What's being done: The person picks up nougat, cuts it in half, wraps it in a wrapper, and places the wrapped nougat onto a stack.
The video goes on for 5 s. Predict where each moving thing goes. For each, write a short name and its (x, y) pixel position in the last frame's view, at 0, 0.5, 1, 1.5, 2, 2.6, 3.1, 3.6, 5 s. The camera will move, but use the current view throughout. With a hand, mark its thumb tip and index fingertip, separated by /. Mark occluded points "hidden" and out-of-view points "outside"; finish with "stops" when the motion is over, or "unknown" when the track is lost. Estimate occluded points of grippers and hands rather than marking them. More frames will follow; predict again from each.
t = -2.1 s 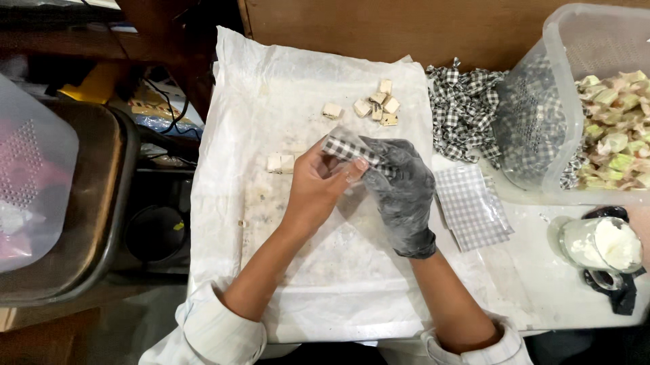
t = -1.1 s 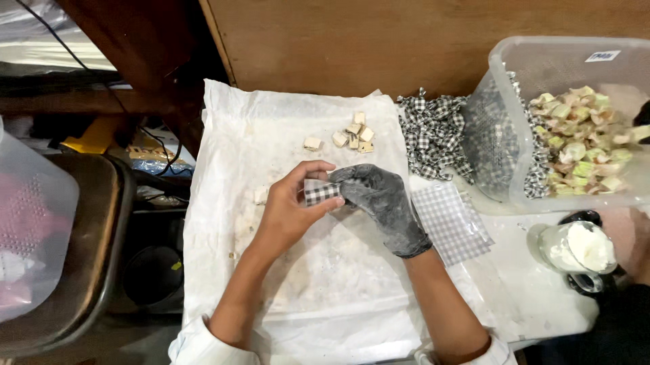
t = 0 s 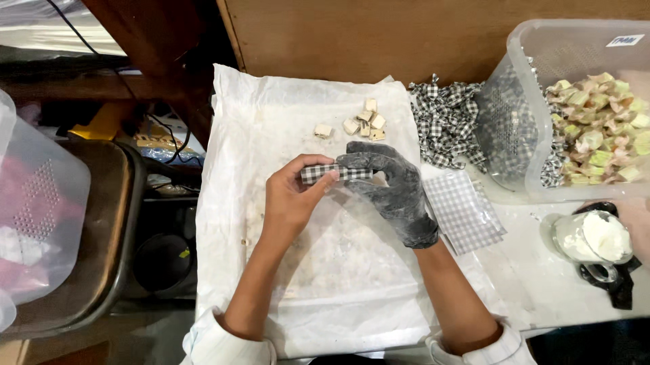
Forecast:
nougat in checkered wrapper: (337, 174) (336, 179) (333, 179) (330, 178) (333, 187) (335, 190) (333, 183) (326, 180) (337, 196)
left hand: (336, 179)/(329, 164) (338, 181)/(332, 167) (340, 188)/(334, 172) (333, 187)/(327, 171) (332, 190)/(334, 181) (334, 191)/(335, 188) (335, 188)/(333, 179) (332, 188)/(326, 171) (341, 211)/(340, 182)
right hand: (345, 178)/(352, 160) (347, 176)/(348, 165) (345, 172)/(349, 162) (344, 184)/(347, 170) (345, 181)/(343, 174) (350, 185)/(345, 173) (342, 185)/(348, 175) (351, 187)/(354, 179) (356, 181)/(353, 160)

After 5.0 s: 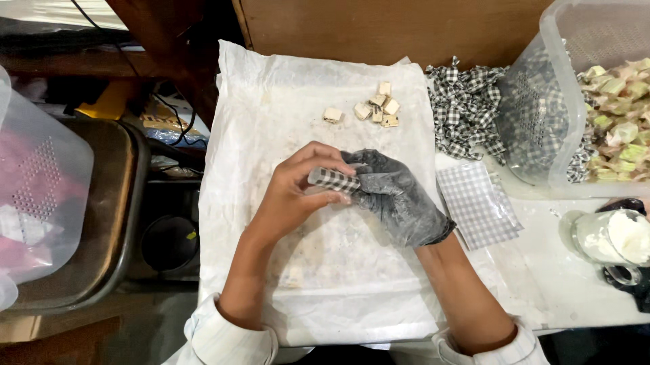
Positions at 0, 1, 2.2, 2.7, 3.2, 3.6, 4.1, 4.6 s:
nougat in checkered wrapper: (345, 182) (338, 169) (340, 159) (340, 171) (364, 164) (359, 173) (347, 170) (347, 171)
left hand: (349, 199)/(349, 168) (346, 183)/(342, 160) (351, 166)/(347, 164) (347, 180)/(348, 169) (355, 171)/(351, 157) (352, 176)/(353, 161) (361, 182)/(355, 161) (355, 183)/(352, 161)
right hand: (366, 167)/(364, 145) (350, 174)/(352, 168) (365, 185)/(368, 174) (348, 195)/(348, 184) (366, 177)/(370, 173) (363, 177)/(376, 141) (362, 171)/(375, 161) (361, 171)/(367, 163)

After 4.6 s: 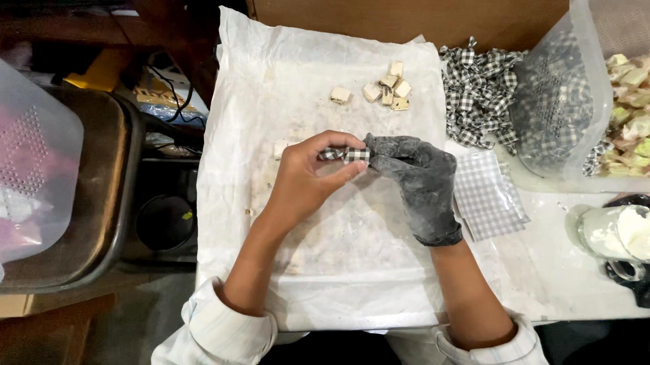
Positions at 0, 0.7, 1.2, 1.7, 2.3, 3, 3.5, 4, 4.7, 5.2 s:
nougat in checkered wrapper: (354, 155) (352, 157) (356, 159) (356, 152) (351, 158) (354, 164) (356, 155) (370, 152) stops
left hand: (364, 168)/(361, 145) (360, 158)/(358, 148) (361, 171)/(362, 153) (362, 164)/(356, 139) (359, 156)/(358, 140) (368, 175)/(368, 148) (366, 170)/(361, 144) (358, 154)/(357, 140) stops
right hand: (369, 156)/(375, 148) (370, 161)/(379, 149) (362, 159)/(362, 147) (372, 159)/(379, 140) (368, 152)/(377, 127) (367, 163)/(373, 131) (373, 156)/(382, 126) (371, 149)/(386, 121) (367, 162)/(384, 138) (370, 159)/(381, 141)

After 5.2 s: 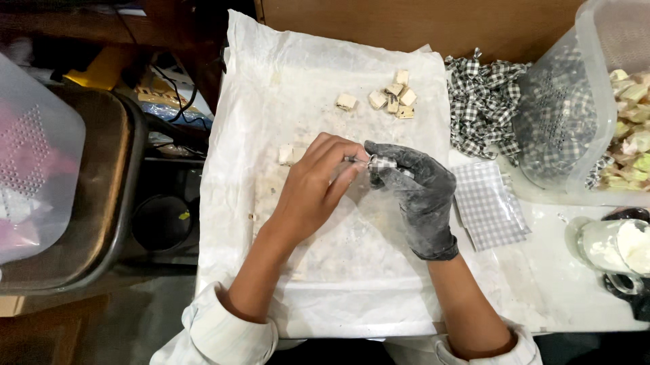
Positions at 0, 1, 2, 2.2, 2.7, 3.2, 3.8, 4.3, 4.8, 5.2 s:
nougat in checkered wrapper: (380, 164) (376, 171) (359, 155) (351, 156) (365, 160) (358, 162) (367, 170) (357, 149) hidden hidden
left hand: (362, 164)/(365, 160) (367, 168)/(368, 161) (367, 166)/(367, 152) (362, 166)/(364, 166) (369, 170)/(369, 150) (362, 164)/(369, 154) (367, 176)/(381, 157) (365, 159)/(364, 113) (308, 119)/(313, 154) (291, 124)/(299, 163)
right hand: (375, 167)/(387, 149) (372, 163)/(384, 147) (381, 165)/(390, 155) (377, 163)/(390, 146) (374, 168)/(385, 140) (377, 164)/(399, 142) (390, 163)/(392, 131) (392, 150)/(383, 141) (480, 151)/(474, 171) (486, 184)/(486, 171)

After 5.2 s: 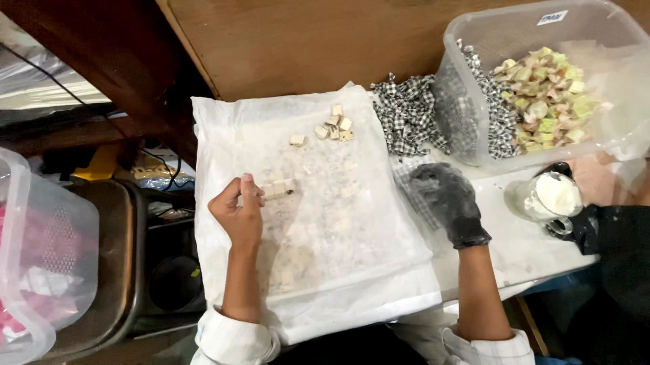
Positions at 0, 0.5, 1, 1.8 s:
checkered plastic wrapper sheet: (420, 193) (423, 187) (411, 186) (331, 192)
left hand: (249, 173)/(262, 199) (255, 176)/(268, 204) (282, 178)/(292, 196) (325, 210)/(331, 205)
right hand: (420, 178)/(418, 168) (407, 185)/(407, 176) (419, 169)/(420, 171) (331, 204)/(339, 190)

